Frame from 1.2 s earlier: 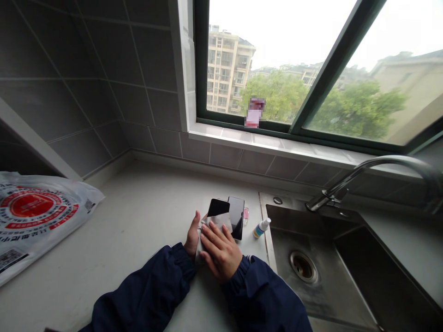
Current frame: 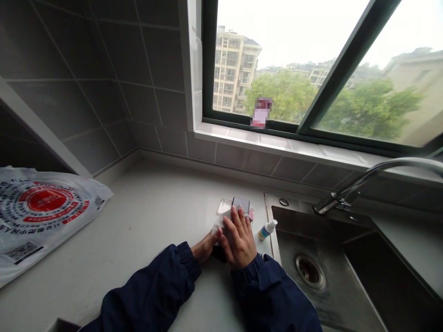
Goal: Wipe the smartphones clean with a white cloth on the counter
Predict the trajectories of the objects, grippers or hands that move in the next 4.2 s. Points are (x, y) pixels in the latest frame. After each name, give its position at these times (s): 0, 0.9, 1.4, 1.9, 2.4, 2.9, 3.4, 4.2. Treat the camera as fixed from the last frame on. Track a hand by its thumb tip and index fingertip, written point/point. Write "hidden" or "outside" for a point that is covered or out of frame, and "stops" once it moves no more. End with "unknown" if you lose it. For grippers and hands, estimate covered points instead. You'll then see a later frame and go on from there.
pink smartphone: (223, 243) (224, 238) (221, 229) (218, 221) (213, 218) (216, 219) stops
white cloth: (227, 222) (237, 224) (230, 222) (221, 227) (216, 227) (211, 231) stops
left hand: (221, 228)/(232, 216) (214, 218)/(236, 219) (211, 213)/(227, 210) (207, 212)/(222, 205) (199, 208)/(214, 205) (200, 209)/(220, 206) (202, 210)/(222, 208) (206, 209)/(220, 204)
right hand: (224, 235)/(224, 217) (245, 222)/(247, 210) (235, 228)/(242, 211) (227, 234)/(231, 215) (217, 246)/(215, 225) (215, 248)/(208, 233) (217, 244)/(211, 231) (215, 244)/(211, 232)

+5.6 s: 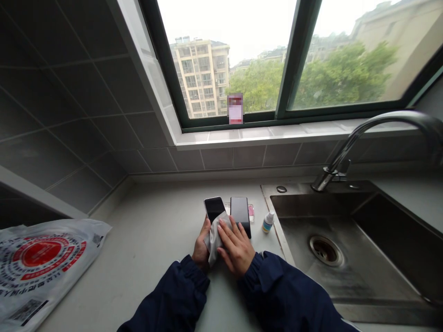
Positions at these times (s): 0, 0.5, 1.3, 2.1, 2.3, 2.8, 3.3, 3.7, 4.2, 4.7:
pink smartphone: (217, 219) (214, 220) (217, 225) (215, 224) (213, 222) (223, 231) (219, 224) (220, 224) (221, 227) (224, 229)
white cloth: (218, 234) (220, 236) (225, 246) (223, 241) (227, 238) (246, 210) (206, 242) (216, 227) (223, 220) (225, 217)
left hand: (210, 220)/(217, 213) (214, 223)/(220, 215) (206, 218)/(211, 206) (202, 217)/(212, 205) (200, 216)/(212, 205) (209, 220)/(222, 210) (201, 216)/(218, 208) (202, 217)/(217, 207) (205, 218)/(215, 209) (208, 219)/(221, 212)
right hand: (223, 246)/(218, 227) (229, 244)/(220, 226) (224, 236)/(221, 239) (225, 235)/(219, 239) (229, 232)/(229, 244) (241, 224)/(237, 211) (213, 263)/(211, 234) (214, 265)/(208, 241) (217, 254)/(216, 227) (220, 248)/(219, 222)

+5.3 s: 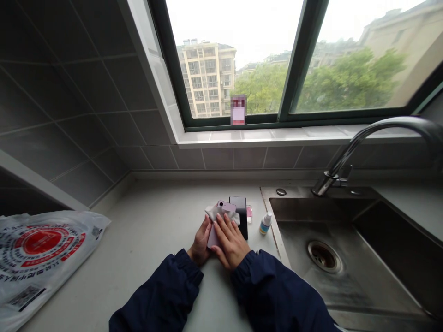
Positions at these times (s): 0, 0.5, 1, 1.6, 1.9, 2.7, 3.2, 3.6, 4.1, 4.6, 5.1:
pink smartphone: (221, 227) (220, 226) (216, 226) (217, 226) (218, 230) (219, 232) (219, 231) (218, 227) (218, 228) (220, 236) (218, 232)
white cloth: (222, 217) (219, 221) (216, 227) (218, 222) (224, 210) (228, 211) (224, 211) (216, 219) (216, 220) (234, 209) (222, 215)
left hand: (207, 215)/(220, 209) (208, 215)/(218, 207) (204, 215)/(214, 206) (203, 215)/(214, 208) (205, 218)/(217, 209) (208, 222)/(218, 213) (207, 220)/(219, 211) (203, 219)/(218, 210) (202, 218)/(216, 208) (208, 225)/(220, 214) (205, 221)/(223, 215)
right hand: (214, 245)/(214, 222) (212, 250)/(210, 226) (207, 259)/(204, 235) (212, 250)/(209, 228) (217, 239)/(217, 215) (219, 237)/(219, 213) (217, 239)/(216, 216) (214, 249)/(208, 226) (211, 252)/(206, 229) (221, 233)/(224, 210) (216, 245)/(210, 225)

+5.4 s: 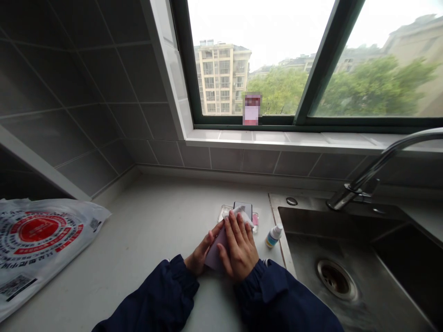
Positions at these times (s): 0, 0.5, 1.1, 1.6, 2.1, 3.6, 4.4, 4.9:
pink smartphone: (222, 245) (218, 233) (219, 243) (220, 245) (221, 251) (214, 233) (219, 243) (219, 250)
white cloth: (241, 218) (216, 229) (234, 212) (234, 214) (227, 218) (231, 212) (232, 210) (231, 220)
left hand: (209, 232)/(224, 221) (201, 218)/(216, 211) (206, 224)/(224, 216) (208, 229)/(225, 218) (213, 234)/(230, 222) (199, 217)/(213, 210) (206, 224)/(224, 215) (212, 231)/(229, 222)
right hand: (224, 243)/(227, 218) (212, 263)/(206, 239) (224, 243)/(230, 219) (226, 242)/(231, 219) (230, 240)/(231, 218) (227, 245)/(229, 221) (223, 245)/(227, 220) (224, 243)/(217, 224)

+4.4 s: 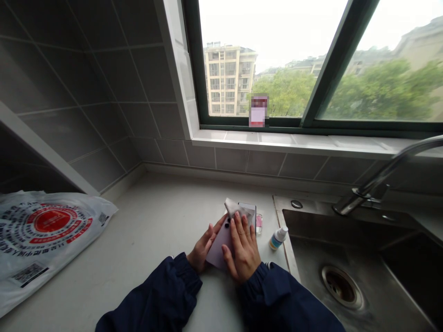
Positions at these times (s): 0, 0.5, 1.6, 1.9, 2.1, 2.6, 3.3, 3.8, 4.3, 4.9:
white cloth: (237, 210) (235, 220) (241, 210) (241, 215) (230, 222) (231, 212) (229, 218) (242, 222) (235, 220) (245, 228)
left hand: (211, 223)/(228, 215) (217, 230)/(234, 222) (216, 226)/(237, 224) (216, 227)/(235, 225) (217, 231)/(236, 227) (209, 224)/(231, 224) (214, 229)/(235, 230) (212, 225)/(233, 225) (215, 230)/(234, 228) (211, 223)/(234, 224)
right hand: (227, 245)/(232, 220) (228, 242)/(222, 224) (235, 234)/(231, 213) (236, 231)/(236, 211) (236, 231)/(236, 214) (243, 223)/(238, 214) (239, 225)/(235, 217) (242, 222)/(242, 222) (240, 223)/(238, 221) (243, 221)/(243, 223)

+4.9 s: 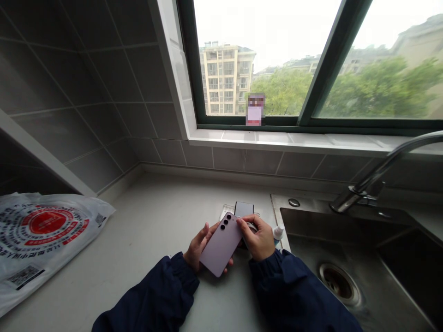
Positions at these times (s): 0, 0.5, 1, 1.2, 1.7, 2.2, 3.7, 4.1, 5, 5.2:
white cloth: (242, 227) (244, 235) (241, 230) (242, 234) (243, 236) (243, 238) (243, 236) (243, 239) (240, 235) (239, 235)
left hand: (208, 222)/(231, 223) (207, 220)/(230, 221) (208, 221)/(229, 220) (209, 222)/(229, 221) (209, 221)/(228, 220) (210, 222)/(229, 222) (210, 222)/(229, 223) (212, 224)/(232, 225) (205, 217)/(227, 216) (204, 217)/(225, 216)

